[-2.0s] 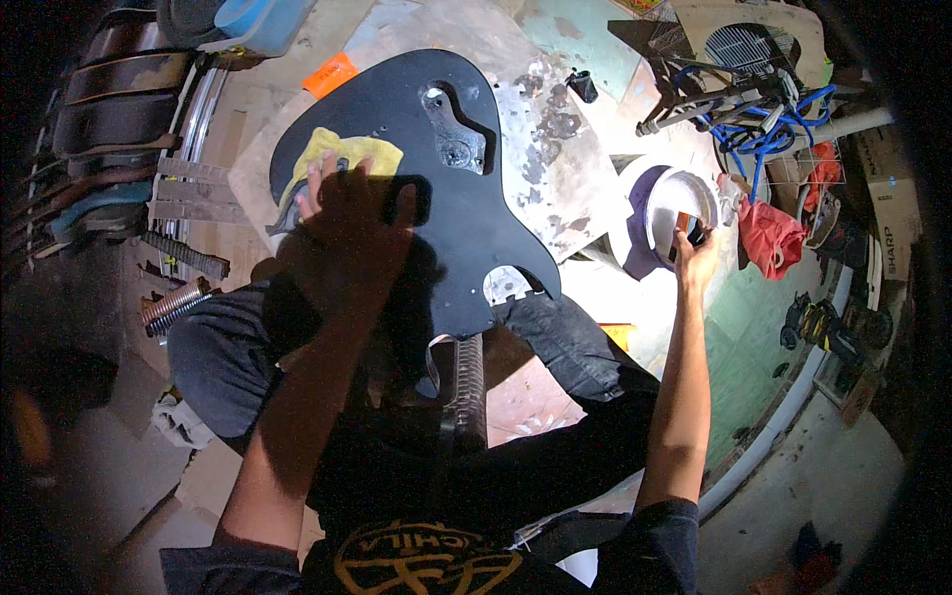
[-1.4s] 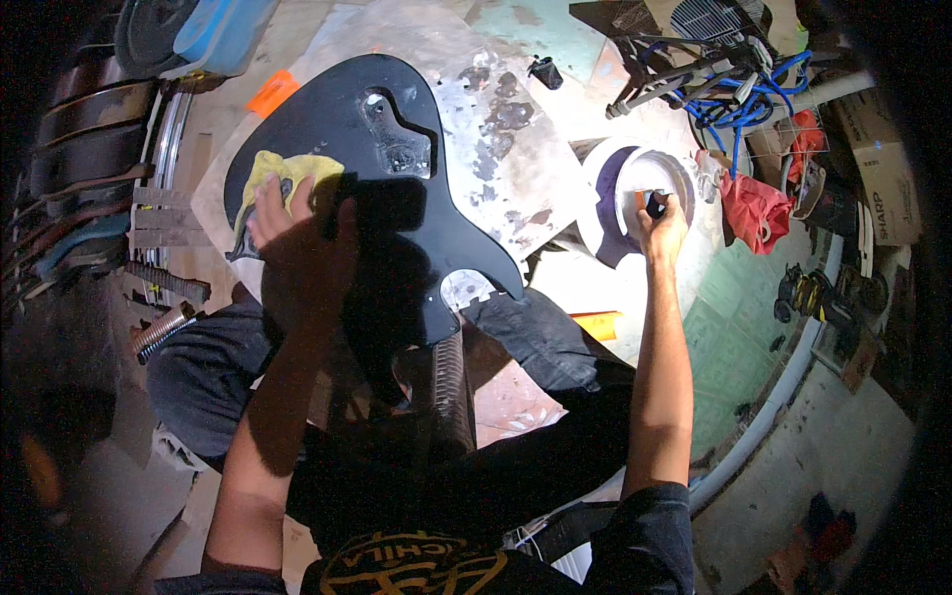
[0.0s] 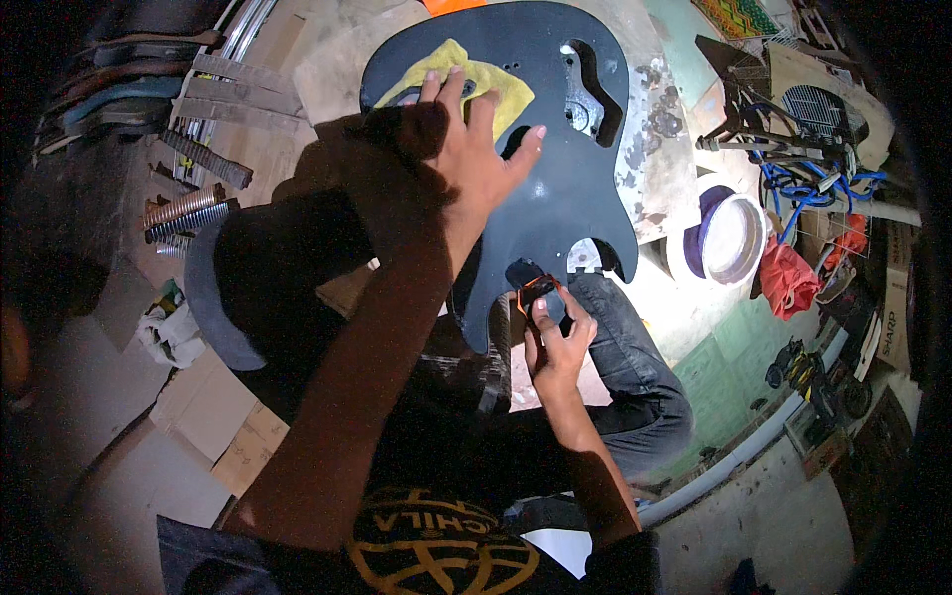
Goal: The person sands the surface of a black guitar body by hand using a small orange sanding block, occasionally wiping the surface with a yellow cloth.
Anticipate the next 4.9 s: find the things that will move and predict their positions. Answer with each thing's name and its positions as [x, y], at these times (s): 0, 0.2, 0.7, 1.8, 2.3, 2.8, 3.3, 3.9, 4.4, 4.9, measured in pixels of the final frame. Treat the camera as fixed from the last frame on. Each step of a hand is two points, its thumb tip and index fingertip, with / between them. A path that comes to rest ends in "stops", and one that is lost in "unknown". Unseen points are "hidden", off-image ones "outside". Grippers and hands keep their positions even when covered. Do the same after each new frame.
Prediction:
small orange sanding block with dark sandpaper: [540, 297] [533, 275] [525, 263] [550, 294] [541, 297] [526, 266] [524, 260] [580, 341] [576, 356] [568, 328]
left hand: [535, 131]/[495, 90] [535, 132]/[496, 94] [535, 130]/[494, 90] [539, 131]/[497, 89] [541, 137]/[501, 93] [541, 132]/[500, 93] [543, 133]/[500, 93] [562, 183]/[541, 132] [565, 355]/[587, 325] [559, 178]/[545, 137]
right hand: [527, 321]/[530, 297] [523, 305]/[521, 279] [514, 293]/[512, 262] [540, 313]/[561, 290] [520, 315]/[533, 300] [504, 286]/[521, 273] [503, 275]/[524, 266] [627, 331]/[594, 293] [629, 334]/[592, 296] [576, 321]/[581, 273]

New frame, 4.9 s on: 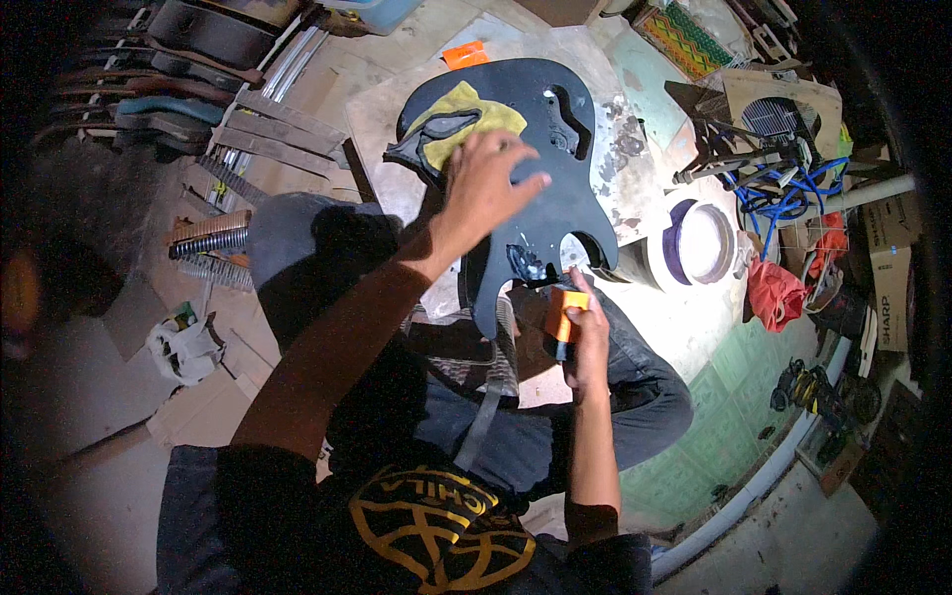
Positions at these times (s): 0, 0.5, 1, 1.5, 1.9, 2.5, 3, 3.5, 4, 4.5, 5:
small orange sanding block with dark sandpaper: [564, 318] [529, 271] [534, 284] [539, 286] [536, 282] [535, 278] [533, 279] [517, 251] [544, 310] [533, 273] [526, 252]
left hand: [544, 187]/[533, 157] [541, 169]/[510, 122] stops
right hand: [569, 307]/[570, 273] [512, 293]/[527, 269] [513, 294]/[529, 275] [515, 295]/[531, 278] [512, 292]/[529, 274] [514, 291]/[529, 271] [513, 290]/[532, 275] [499, 264]/[516, 243] [524, 322]/[542, 304] [508, 289]/[528, 269] [504, 264]/[524, 248]

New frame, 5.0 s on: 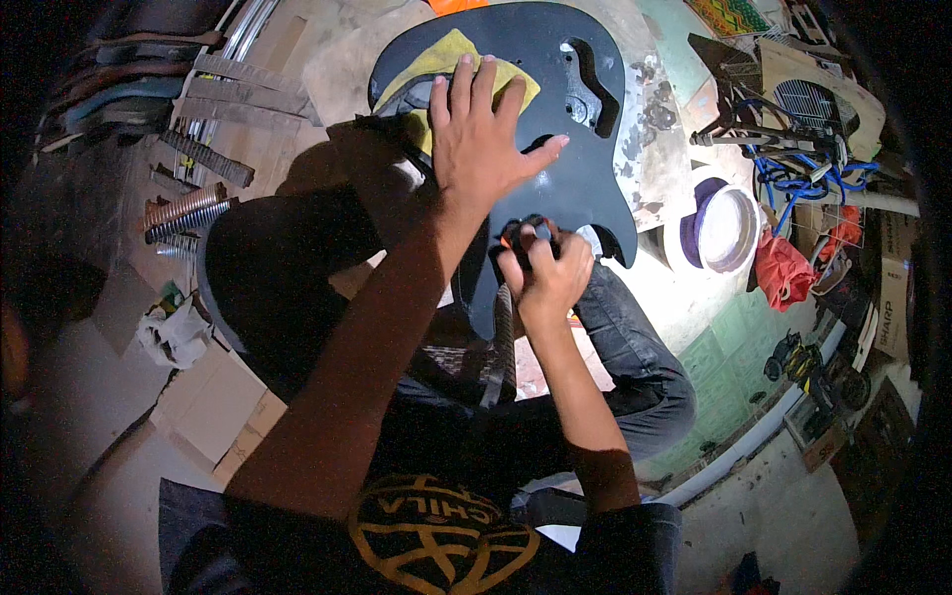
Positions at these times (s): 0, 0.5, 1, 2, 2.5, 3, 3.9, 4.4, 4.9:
small orange sanding block with dark sandpaper: [530, 238] [542, 274] [532, 246] [588, 329] [585, 321] [594, 325] [602, 332] stops
yellow cloth with grey edge: [455, 82] [455, 82] [455, 82] [508, 217] [525, 272] [534, 317] [577, 292] [565, 319] [568, 349]
left hand: [556, 140]/[518, 80] [558, 136]/[518, 78] [553, 141]/[515, 84] [517, 192]/[507, 130] [533, 249]/[524, 187] [531, 297]/[549, 258] [531, 251]/[550, 229] [506, 213]/[518, 197] [483, 222]/[509, 207]
right hand: [503, 249]/[527, 233] [516, 281]/[538, 267] [507, 262]/[528, 245] [580, 325]/[603, 327] [579, 317]/[603, 315] [594, 320]/[617, 316] [615, 325]/[632, 320] stops

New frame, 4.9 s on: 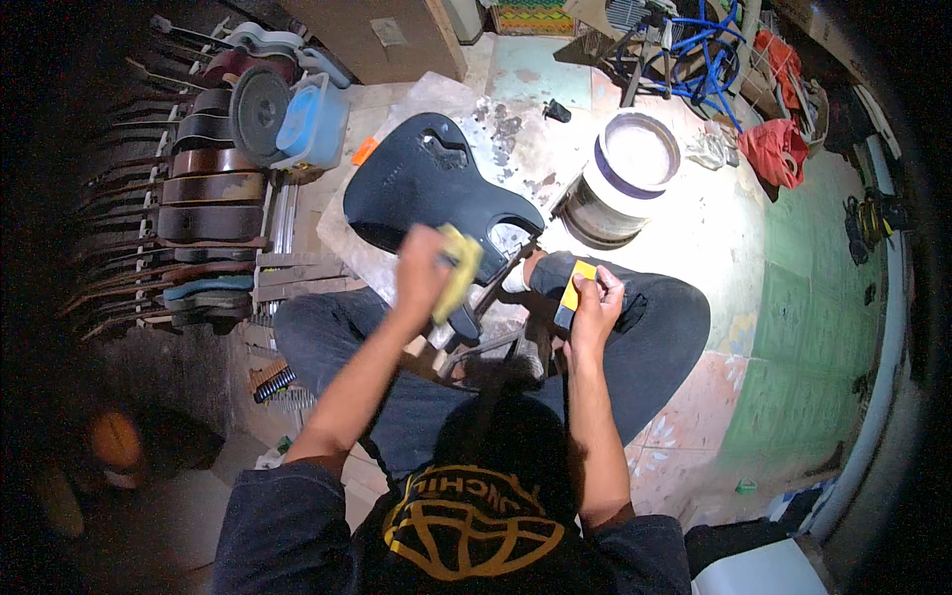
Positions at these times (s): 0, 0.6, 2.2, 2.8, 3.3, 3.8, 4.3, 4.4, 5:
yellow cloth with grey edge: [455, 271] [359, 204] stops
left hand: [439, 264]/[444, 244] [501, 233]/[463, 186] [496, 286]/[496, 244] [488, 276]/[476, 229] [522, 322]/[532, 286] [480, 240]/[452, 202] [463, 238]/[442, 197] [478, 262]/[457, 214] [488, 217]/[458, 177]

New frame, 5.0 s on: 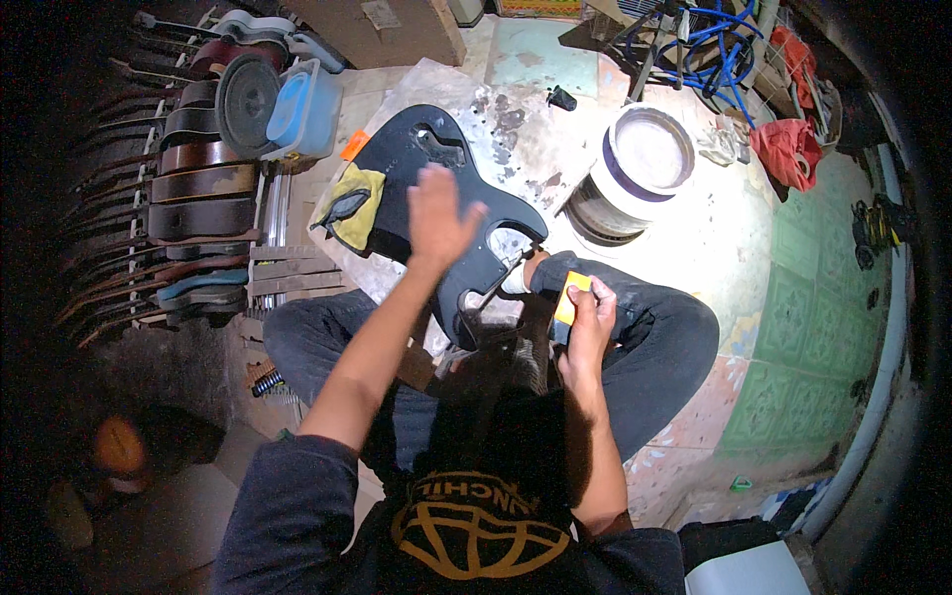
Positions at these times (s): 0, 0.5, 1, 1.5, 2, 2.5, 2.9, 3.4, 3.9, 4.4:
left hand: [487, 217]/[455, 173] [474, 187]/[430, 157] [455, 184]/[424, 152] [500, 224]/[483, 179] [519, 309]/[525, 265] [490, 260]/[468, 215] [461, 245]/[433, 210] [489, 299]/[467, 252] [484, 310]/[461, 263] [494, 324]/[478, 274]

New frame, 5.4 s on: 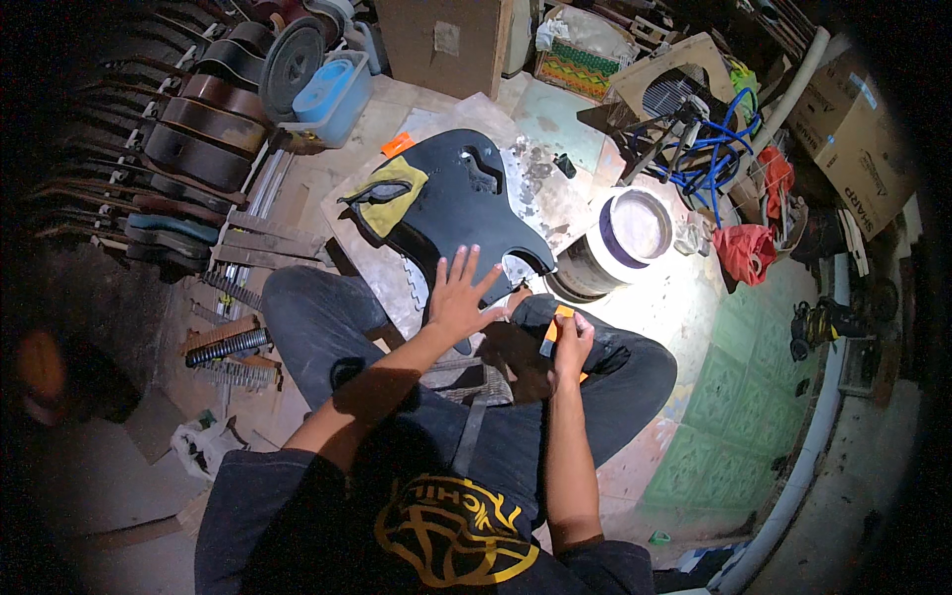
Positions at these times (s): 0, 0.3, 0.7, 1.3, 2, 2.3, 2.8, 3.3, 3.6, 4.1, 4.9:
small orange sanding block with dark sandpaper: [556, 327] [555, 328] [556, 327] [505, 299] [499, 297] [498, 297] [499, 292] [503, 279] [499, 280] [494, 287] [495, 296]
left hand: [506, 310]/[499, 263] [506, 312]/[501, 263] [505, 304]/[501, 259] [481, 217]/[463, 180] unknown
right hand: [561, 313]/[571, 312] [561, 313]/[569, 312] [558, 313]/[571, 312] [500, 308]/[517, 291] [490, 303]/[504, 282] [492, 299]/[505, 282] [495, 298]/[512, 288] [496, 294]/[512, 281] [491, 295]/[507, 282] [483, 293]/[499, 278] [488, 299]/[504, 288]

